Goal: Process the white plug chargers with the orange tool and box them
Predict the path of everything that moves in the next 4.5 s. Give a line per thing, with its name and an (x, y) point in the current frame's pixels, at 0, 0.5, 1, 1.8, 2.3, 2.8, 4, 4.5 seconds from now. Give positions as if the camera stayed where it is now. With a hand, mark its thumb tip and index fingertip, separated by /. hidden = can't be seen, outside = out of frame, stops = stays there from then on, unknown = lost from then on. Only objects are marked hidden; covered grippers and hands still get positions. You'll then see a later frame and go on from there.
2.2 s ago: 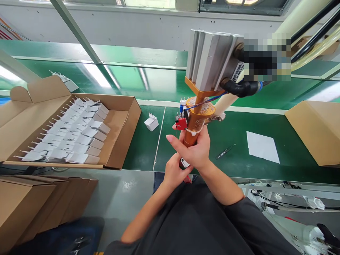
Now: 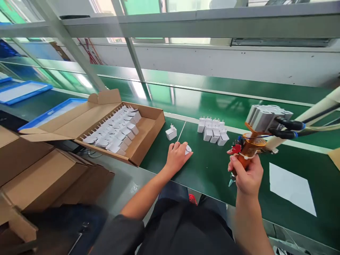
orange pneumatic dispenser tool: (253, 142) (241, 135) (250, 140) (293, 145) (298, 153) (291, 150) (275, 138) (272, 144)
white plug charger: (171, 132) hidden hidden (174, 127) (173, 127) (174, 126) (168, 128) (168, 128)
white plug charger: (187, 149) (173, 129) (175, 129) (175, 131) (175, 131) (176, 131) (172, 131) (172, 131)
white plug charger: (207, 135) (207, 135) (207, 135) (207, 135) (207, 135) (207, 135) (207, 132) (195, 159)
left hand: (190, 153)/(187, 146) (177, 132)/(173, 121) (180, 129)/(170, 115) (178, 136)/(166, 120) (176, 136)/(165, 119) (177, 135)/(166, 118) (209, 138)/(206, 123) (193, 164)/(196, 150)
right hand: (230, 157)/(236, 156) (228, 151)/(229, 149) (236, 159)/(240, 155) (255, 162)/(257, 159) (258, 165)/(261, 163) (258, 163)/(260, 161) (255, 159)/(258, 154) (250, 163)/(254, 158)

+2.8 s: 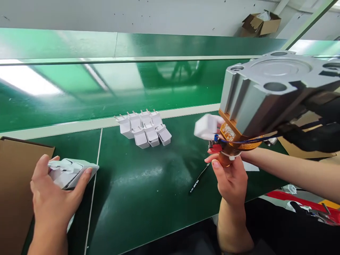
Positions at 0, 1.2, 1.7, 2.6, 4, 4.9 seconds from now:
orange pneumatic dispenser tool: (238, 133) (221, 124) (222, 144) (121, 189) (118, 198) (183, 166)
white plug charger: (64, 171) (46, 184) stops
white plug charger: (78, 175) (66, 181) stops
white plug charger: (141, 139) (145, 138) (133, 206) (133, 239) (138, 246) (114, 229)
left hand: (94, 169)/(45, 154) (154, 141)/(140, 122) (139, 203)/(137, 177) (149, 223)/(145, 210) (164, 213)/(155, 204) (139, 198)/(139, 184)
right hand: (213, 162)/(213, 158) (209, 161)/(210, 149) (205, 179)/(207, 168) outside/(102, 233) outside/(97, 240) (142, 215)/(162, 197)

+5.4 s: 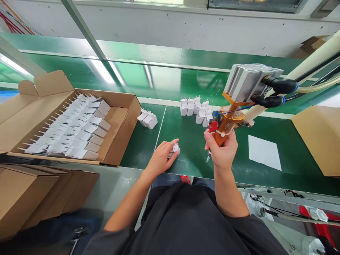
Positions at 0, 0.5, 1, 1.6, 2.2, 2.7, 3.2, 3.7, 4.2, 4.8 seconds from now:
orange pneumatic dispenser tool: (233, 115) (235, 117) (235, 121) (245, 133) (246, 138) (241, 131) (231, 121) (202, 107) (205, 110) (204, 110)
white plug charger: (145, 118) (145, 118) (148, 117) (148, 79) (99, 84) stops
white plug charger: (151, 122) (151, 122) (151, 120) (154, 79) (104, 85) stops
white plug charger: (175, 149) (167, 138) (154, 122) (159, 82) (109, 88) stops
white plug charger: (184, 108) (184, 108) (184, 108) (184, 108) (184, 108) (179, 142) (179, 151) (178, 158) (179, 160) (182, 162)
left hand: (177, 151)/(179, 141) (172, 138)/(167, 132) (158, 123)/(145, 107) (158, 84)/(144, 77) (180, 105)/(175, 84) (179, 153)/(185, 128) (174, 148)/(175, 142) (182, 162)/(180, 154) (182, 164)/(182, 155) (188, 165)/(185, 158)
right hand: (205, 133)/(213, 133) (208, 136)/(216, 134) (213, 140)/(218, 136) (227, 148)/(228, 146) (227, 149)/(228, 147) (222, 148)/(223, 144) (211, 143)/(214, 140) (173, 135)/(187, 130) (180, 135)/(186, 133) (170, 138)/(185, 132)

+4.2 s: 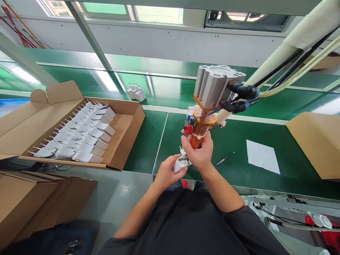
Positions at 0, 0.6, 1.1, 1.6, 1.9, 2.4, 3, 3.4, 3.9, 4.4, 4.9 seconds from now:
orange pneumatic dispenser tool: (205, 115) (205, 115) (208, 116) (224, 116) (226, 117) (228, 120) (239, 126) (237, 130) (234, 127) (222, 119) (205, 113)
white plug charger: (181, 164) (185, 165) (187, 165) (178, 157) (178, 153) (179, 157) (154, 124) stops
white plug charger: (190, 114) (190, 114) (190, 114) (190, 114) (190, 114) (190, 114) (190, 114) (191, 111) (180, 153) (182, 155) (182, 161)
left hand: (184, 168)/(184, 159) (190, 169)/(187, 163) (195, 168)/(190, 162) (181, 164)/(177, 156) (180, 153)/(182, 147) (182, 157)/(180, 152) (154, 126)/(147, 117) (193, 118)/(188, 99) (183, 163)/(186, 139) (187, 162)/(181, 151) (183, 166)/(183, 159)
right hand: (183, 138)/(188, 136) (174, 141)/(188, 136) (177, 143)/(188, 137) (195, 136)/(205, 131) (200, 137)/(209, 134) (202, 138)/(211, 135) (218, 143)/(224, 140) (217, 145)/(223, 144) (213, 145)/(219, 143) (201, 140)/(207, 136) (177, 138)/(192, 131)

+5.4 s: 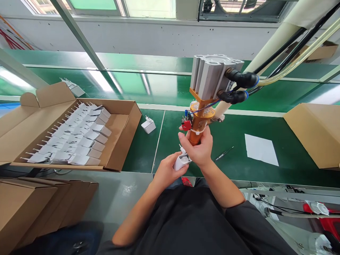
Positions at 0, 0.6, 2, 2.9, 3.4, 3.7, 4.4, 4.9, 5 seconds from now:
orange pneumatic dispenser tool: (203, 111) (201, 110) (218, 113) (225, 116) (235, 123) (234, 126) (224, 118) (214, 113) (207, 112)
white plug charger: (182, 161) (182, 161) (177, 150) (167, 141) (152, 129) stops
white plug charger: (194, 108) (194, 108) (194, 108) (194, 108) (194, 108) (191, 107) (176, 153) (177, 155) (179, 158)
left hand: (186, 166)/(185, 158) (186, 165)/(186, 159) (180, 152)/(181, 139) (169, 142)/(164, 135) (184, 118)/(181, 100) (190, 113)/(191, 95) (176, 157)/(175, 142) (181, 161)/(177, 154) (182, 163)/(179, 155)
right hand: (180, 135)/(187, 132) (172, 137)/(186, 131) (195, 134)/(203, 130) (204, 137)/(210, 133) (218, 142)/(222, 141) (219, 144)/(221, 143) (206, 140)/(212, 137) (191, 138)/(198, 131) (182, 138)/(192, 132)

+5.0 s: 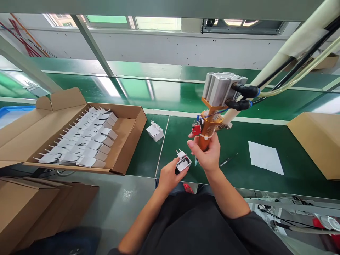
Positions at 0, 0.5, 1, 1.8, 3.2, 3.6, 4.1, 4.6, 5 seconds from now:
orange pneumatic dispenser tool: (211, 118) (203, 119) (205, 119) (205, 118) (221, 122) (224, 126) (226, 128) (234, 142) (234, 137)
white plug charger: (153, 130) (153, 130) (153, 130) (153, 130) (153, 130) (153, 130) (156, 114) (154, 103) (153, 94)
white plug charger: (158, 134) (158, 134) (158, 134) (158, 134) (158, 134) (158, 134) (160, 117) (158, 105) (157, 95)
white plug charger: (183, 163) (181, 167) (182, 169) (187, 168) (180, 161) (167, 141) (163, 120) (162, 108) (161, 97)
left hand: (186, 167)/(183, 160) (185, 171)/(183, 162) (186, 173)/(185, 165) (194, 171)/(188, 164) (182, 165)/(181, 156) (171, 143)/(168, 136) (166, 119)/(153, 104) (171, 95)/(160, 82) (202, 129)/(199, 109)
right hand: (188, 142)/(197, 137) (181, 142)/(188, 140) (176, 146)/(188, 141) (174, 148)/(187, 141) (198, 144)/(207, 141) (201, 145)/(209, 142) (208, 147)/(212, 145) (221, 152)/(221, 146) (222, 150)/(221, 148)

